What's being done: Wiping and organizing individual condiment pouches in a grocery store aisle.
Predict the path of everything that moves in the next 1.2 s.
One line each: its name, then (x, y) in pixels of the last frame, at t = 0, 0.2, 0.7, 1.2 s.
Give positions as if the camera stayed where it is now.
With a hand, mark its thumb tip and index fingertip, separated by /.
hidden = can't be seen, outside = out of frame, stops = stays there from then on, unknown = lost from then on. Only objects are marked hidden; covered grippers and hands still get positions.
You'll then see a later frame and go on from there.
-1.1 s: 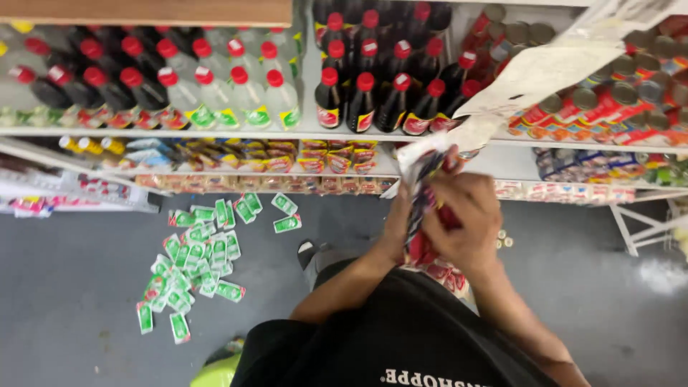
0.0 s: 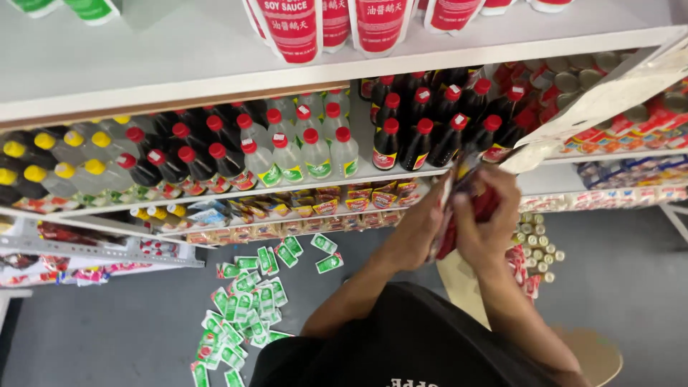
bunch of dark red condiment pouches: (462, 210) (428, 213) (457, 219) (529, 257)
white and red soy sauce pouch: (430, 185) (417, 180) (434, 194) (512, 187)
left hand: (443, 210)/(458, 166) (404, 183)/(445, 177) (414, 184)/(449, 169) (515, 183)/(497, 145)
right hand: (457, 198)/(479, 173) (422, 228)/(420, 201) (445, 217)/(491, 155) (517, 245)/(532, 215)

